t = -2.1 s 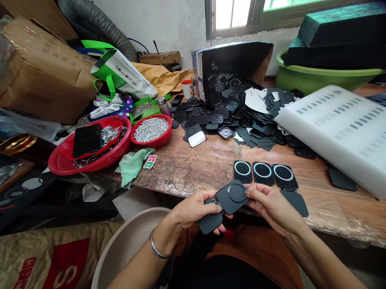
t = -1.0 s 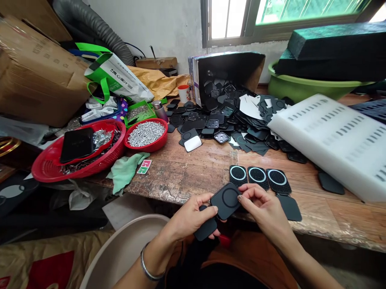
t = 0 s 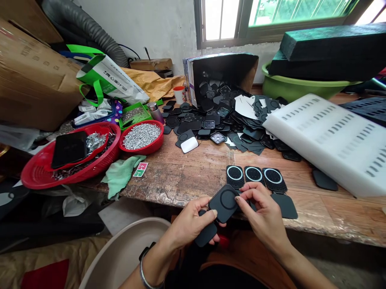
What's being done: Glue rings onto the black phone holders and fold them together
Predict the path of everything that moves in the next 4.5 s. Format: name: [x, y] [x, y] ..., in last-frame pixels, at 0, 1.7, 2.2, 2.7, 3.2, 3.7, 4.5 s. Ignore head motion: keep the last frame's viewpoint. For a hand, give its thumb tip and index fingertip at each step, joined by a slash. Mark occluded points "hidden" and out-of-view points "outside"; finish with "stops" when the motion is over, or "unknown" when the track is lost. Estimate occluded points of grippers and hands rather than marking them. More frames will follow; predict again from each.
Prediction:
black hinged phone holder: [235, 177] [235, 177] [235, 177] [235, 177] [235, 177] [229, 189] [196, 192]
black ring-embossed adhesive cover: [186, 136] [178, 138] [172, 169] [200, 177] [246, 158] [241, 177] [240, 191]
white two-panel backing sheet: [188, 142] [185, 144] [187, 180] [208, 193] [170, 171] [159, 162] [159, 162]
right hand: [240, 197]/[242, 203] [189, 138]/[191, 140] [199, 183]/[201, 174] [210, 186]/[206, 185] [259, 158]/[257, 159] [255, 174]/[259, 170] [244, 185]/[246, 170]

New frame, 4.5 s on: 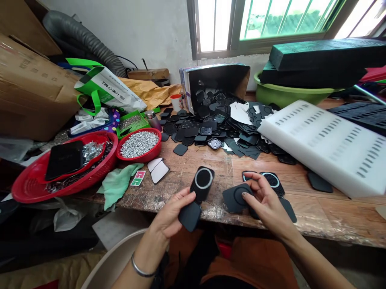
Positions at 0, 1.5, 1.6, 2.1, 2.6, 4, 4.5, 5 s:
black hinged phone holder: [196, 200] [210, 224] [210, 224] [208, 225] [210, 222] [165, 260] hidden hidden
black ring-embossed adhesive cover: [238, 197] [226, 210] [226, 210] [225, 211] [224, 210] [178, 254] hidden hidden
left hand: [200, 195]/[201, 191] [215, 221]/[223, 210] [215, 222]/[223, 211] [215, 221]/[222, 213] [216, 215]/[220, 209] [171, 252]/[179, 248] unknown
right hand: [243, 191]/[244, 176] [234, 202]/[238, 206] [233, 202]/[237, 206] [231, 202]/[238, 207] [231, 204]/[239, 210] [222, 198]/[221, 211] [243, 203]/[244, 213] [270, 150]/[268, 154]

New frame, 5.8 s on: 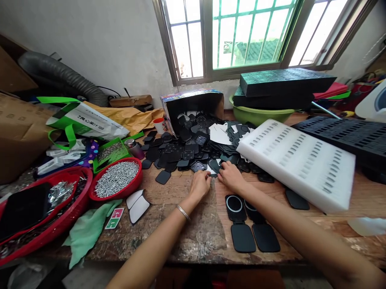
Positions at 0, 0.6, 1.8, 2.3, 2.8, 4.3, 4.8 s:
left hand: [210, 178]/[212, 174] [198, 250]/[194, 252] unknown
right hand: [218, 174]/[221, 175] [212, 250]/[211, 251] unknown

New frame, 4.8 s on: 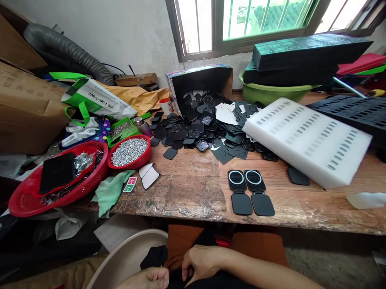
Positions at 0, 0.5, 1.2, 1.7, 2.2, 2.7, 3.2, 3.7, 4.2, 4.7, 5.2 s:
black hinged phone holder: [239, 193] [239, 193] [239, 193] [239, 193] [239, 193] [239, 193] [239, 193] [238, 192] [227, 189] [212, 204] [211, 203]
black ring-embossed adhesive cover: hidden hidden [216, 153] [209, 185] [203, 192] [234, 154] [200, 181] [246, 156] [240, 174] [223, 193] [222, 193]
black ring-embossed adhesive cover: hidden hidden [208, 158] [203, 176] [200, 180] [187, 181] [197, 196] [193, 187] stops
white two-panel backing sheet: hidden hidden [212, 156] [207, 181] [202, 187] [196, 181] [208, 194] [202, 184] stops
right hand: outside/[186, 286] [199, 246]/[197, 241] [211, 166]/[211, 168] [211, 175]/[208, 173] [209, 173]/[208, 180] [243, 153]/[240, 154] [214, 177]/[210, 168] [252, 160]/[255, 165] [247, 171]/[250, 179] [230, 187]/[239, 194] [228, 187]/[237, 194]

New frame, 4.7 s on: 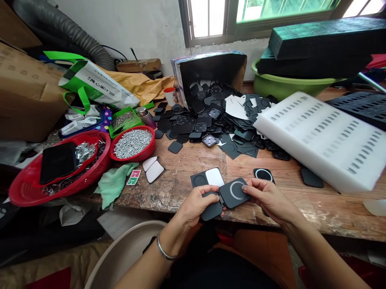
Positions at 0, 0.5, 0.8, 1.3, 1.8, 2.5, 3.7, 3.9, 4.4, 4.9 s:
black hinged phone holder: [221, 202] [219, 201] [219, 202] [219, 202] [220, 202] [222, 200] [210, 213] [172, 245] outside hidden
black ring-embossed adhesive cover: [235, 193] [233, 192] [233, 193] [232, 193] [233, 193] [232, 191] [216, 201] [182, 227] [134, 287] hidden
left hand: [222, 199]/[224, 191] [221, 198]/[224, 189] [222, 198]/[224, 190] [223, 196]/[223, 191] [224, 196]/[224, 191] [222, 195]/[222, 189] [205, 218]/[210, 222] [173, 237]/[181, 237] [134, 288]/[137, 287] unknown
right hand: [242, 187]/[251, 194] [240, 187]/[248, 193] [239, 187]/[248, 194] [238, 188]/[247, 196] [240, 188]/[244, 196] [240, 186]/[247, 196] [218, 176]/[219, 192] [214, 184]/[210, 199] [199, 236]/[207, 244] [203, 223]/[205, 229]

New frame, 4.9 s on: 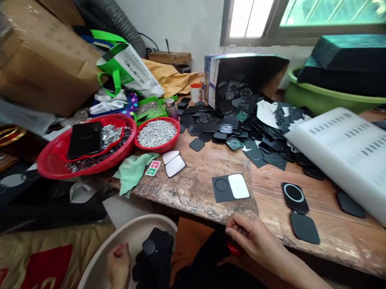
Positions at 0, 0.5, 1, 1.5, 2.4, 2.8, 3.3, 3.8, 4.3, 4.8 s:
black hinged phone holder: [300, 213] [300, 213] [300, 213] [300, 213] [299, 208] [290, 207] [244, 193] [242, 202] [248, 211] [248, 211]
black ring-embossed adhesive cover: [221, 188] [222, 186] [230, 192] [223, 195] [345, 189] [330, 189] [282, 194] [271, 193] [265, 201] [264, 200]
white two-panel backing sheet: [232, 187] [230, 185] [226, 196] [231, 187] [202, 174] stops
right hand: [229, 230]/[231, 238] [240, 195]/[236, 188] [239, 186]/[235, 182] [236, 202]/[228, 199] [369, 194]/[371, 195] [349, 191]/[349, 196] [296, 188]/[296, 194] [283, 188]/[286, 195] [277, 193]/[279, 199] [277, 193]/[278, 198]

